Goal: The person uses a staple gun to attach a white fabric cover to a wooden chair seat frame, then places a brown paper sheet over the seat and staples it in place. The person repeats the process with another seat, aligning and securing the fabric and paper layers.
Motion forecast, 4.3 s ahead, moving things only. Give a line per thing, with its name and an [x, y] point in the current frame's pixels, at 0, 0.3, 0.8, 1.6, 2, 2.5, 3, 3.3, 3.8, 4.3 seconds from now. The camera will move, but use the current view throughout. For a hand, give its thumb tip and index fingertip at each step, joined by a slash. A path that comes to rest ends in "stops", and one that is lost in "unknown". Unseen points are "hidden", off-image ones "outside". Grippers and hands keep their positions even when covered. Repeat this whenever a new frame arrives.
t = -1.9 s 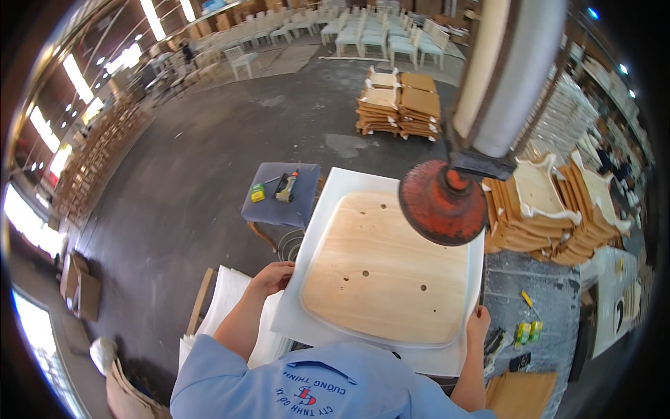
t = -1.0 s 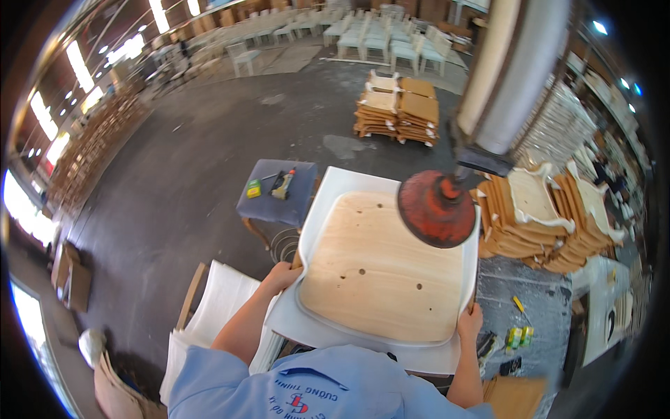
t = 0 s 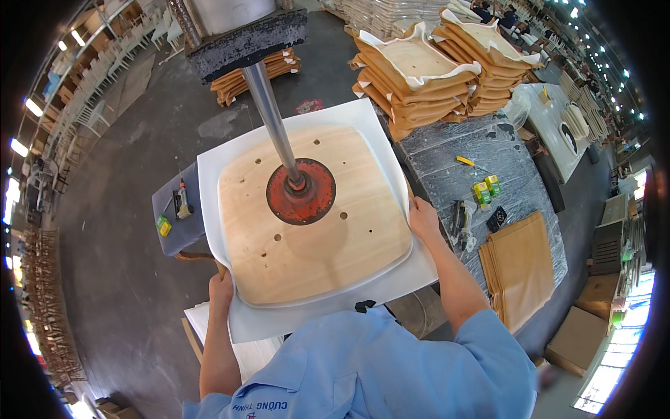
left hand: [228, 265]/[233, 272] [229, 264]/[233, 271] [231, 267]/[232, 279] [271, 244]/[265, 217] [286, 254]/[275, 227] [299, 261]/[287, 236] [292, 257]/[278, 233] [291, 253]/[288, 241] [401, 274]/[410, 278] [394, 263]/[408, 266]
right hand: [408, 196]/[410, 205] [409, 197]/[410, 205] [401, 204]/[409, 208] [337, 237]/[342, 216] [347, 233]/[349, 208] [357, 240]/[355, 210] [350, 230]/[349, 206] [437, 210]/[434, 197] [412, 259]/[415, 260] [403, 255]/[417, 267]

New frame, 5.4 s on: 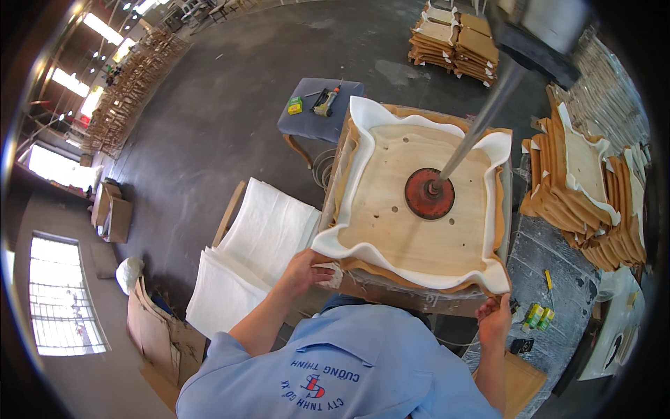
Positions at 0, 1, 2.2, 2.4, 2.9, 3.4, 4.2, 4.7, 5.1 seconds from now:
wooden chair seat with white padding and brown cover: [421, 201] [426, 200] [428, 205] [424, 205] [433, 204] [432, 198] [430, 198] [429, 195] [436, 194]
square wooden turntable: [408, 300] [408, 300] [435, 306] [350, 261] [340, 211] [340, 211] [402, 292] [341, 211] [341, 211]
left hand: [318, 247]/[329, 251] [349, 265]/[342, 280] [309, 182]/[312, 180] [324, 196]/[317, 178] [356, 269]/[345, 283] [389, 291]/[378, 303] [344, 241]/[345, 244] [383, 280]/[377, 287] [384, 281]/[385, 284]
right hand: [500, 294]/[488, 298] [371, 278]/[375, 286] [473, 282]/[466, 278] [495, 281]/[495, 275] [348, 288]/[345, 283] [382, 299]/[382, 292] [388, 296]/[379, 296] [386, 275]/[375, 282] [384, 277]/[382, 281]

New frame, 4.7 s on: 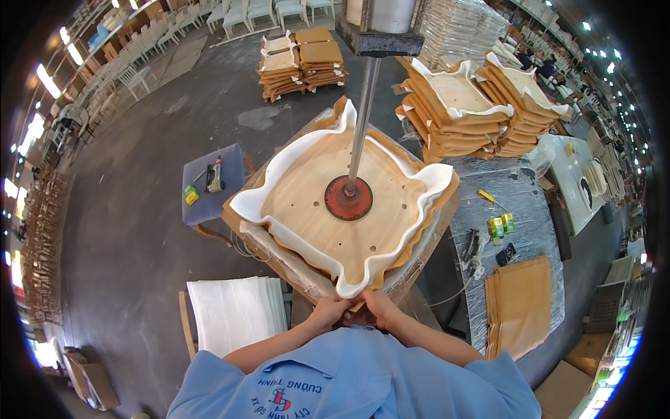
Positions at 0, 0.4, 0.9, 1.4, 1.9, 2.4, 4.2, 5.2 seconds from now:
wooden chair seat with white padding and brown cover: [343, 204] [348, 200] [347, 204] [344, 202] [344, 202] [342, 203] [357, 197] [348, 212]
grey pneumatic staple gun: [472, 247] [472, 247] [472, 247] [472, 247] [472, 247] [472, 247] [474, 249] [462, 277]
square wooden turntable: [281, 267] [281, 267] [281, 267] [273, 254] [386, 283] [323, 297] [411, 262] [272, 258]
left hand: [356, 294]/[355, 303] [356, 295]/[359, 297] [385, 295]/[369, 289] [357, 289]/[348, 287] [357, 285]/[344, 285] [284, 248]/[281, 247] [396, 262]/[391, 258] [408, 267]/[406, 255]
right hand: [354, 289]/[350, 301] [354, 291]/[355, 296] [390, 278]/[388, 272] [384, 274]/[379, 272] [412, 252]/[409, 250] [380, 296]/[376, 287] [475, 253]/[479, 254] [460, 276]/[463, 271]

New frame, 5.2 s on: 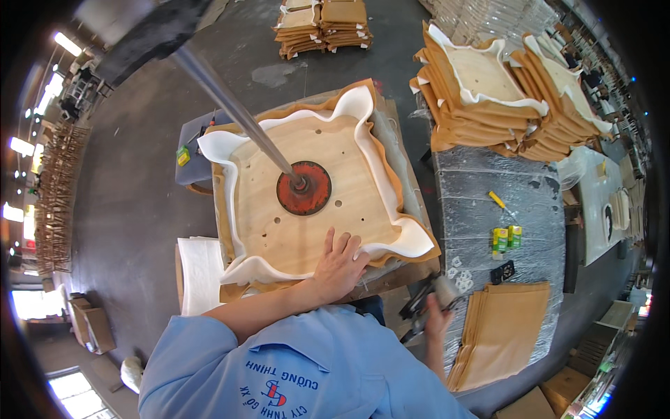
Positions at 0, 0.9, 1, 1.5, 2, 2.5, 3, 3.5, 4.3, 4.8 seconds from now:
grey pneumatic staple gun: [433, 295] [398, 254] [396, 250] [393, 238] [394, 240] [392, 236] [389, 238] [394, 238] [340, 282] [341, 280]
left hand: [364, 274]/[363, 260] [373, 248]/[368, 244] [374, 246]/[369, 242] [372, 244]/[368, 241] [371, 243]/[369, 243] [370, 239]/[366, 237] [308, 284]/[303, 273] [306, 280]/[300, 276] [315, 270]/[310, 273] [323, 273]/[318, 276]
right hand: [429, 296]/[436, 289] [387, 263]/[394, 266] [386, 259]/[393, 262] [384, 248]/[390, 249] [384, 251]/[390, 251] [382, 249]/[391, 248] [377, 246]/[387, 246] [381, 247]/[392, 248] [326, 295]/[335, 285] [328, 289]/[337, 283]

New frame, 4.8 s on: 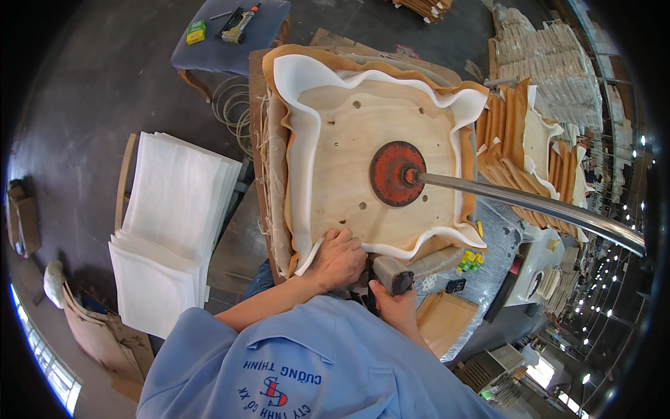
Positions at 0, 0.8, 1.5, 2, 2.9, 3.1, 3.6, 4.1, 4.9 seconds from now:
grey pneumatic staple gun: [390, 278] [446, 264] [445, 242] [445, 246] [441, 250] [436, 249] [434, 256] [433, 247] [432, 253]
square wooden turntable: [268, 183] [388, 277] [268, 191] stops
left hand: [364, 260]/[358, 261] [420, 240]/[414, 223] [422, 236]/[417, 232] [418, 237]/[412, 232] [411, 245]/[405, 240] [412, 244]/[406, 238] [409, 245]/[404, 239] [403, 254]/[398, 243] [400, 247]/[395, 244]
right hand: [373, 281]/[380, 275] [434, 267]/[437, 255] [434, 249]/[438, 241] [433, 251]/[436, 244] [428, 257]/[432, 249] [424, 257]/[428, 249] [421, 263]/[425, 256] [420, 253]/[425, 254] [417, 261]/[421, 254]

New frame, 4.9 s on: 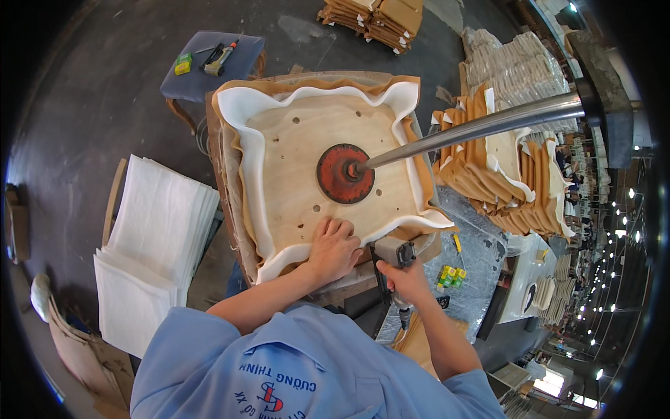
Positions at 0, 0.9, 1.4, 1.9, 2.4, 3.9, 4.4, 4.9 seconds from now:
grey pneumatic staple gun: [393, 257] [383, 262] [377, 265] [374, 266] [366, 269] [359, 309] [377, 292] [386, 286]
square wooden turntable: [227, 194] [227, 194] [227, 194] [227, 194] [227, 194] [237, 256] stops
left hand: [359, 253]/[353, 249] [352, 257]/[349, 250] [348, 254]/[347, 249] [341, 257]/[347, 233] [337, 252]/[346, 225] [313, 274]/[314, 258] [357, 269]/[351, 261] [365, 254]/[359, 253]
right hand: [377, 265]/[382, 260] [366, 268]/[372, 264] [360, 272]/[369, 260] [355, 271]/[363, 263] [350, 274]/[356, 271] [344, 317]/[359, 292] [362, 292]/[380, 275] [372, 289]/[386, 268]

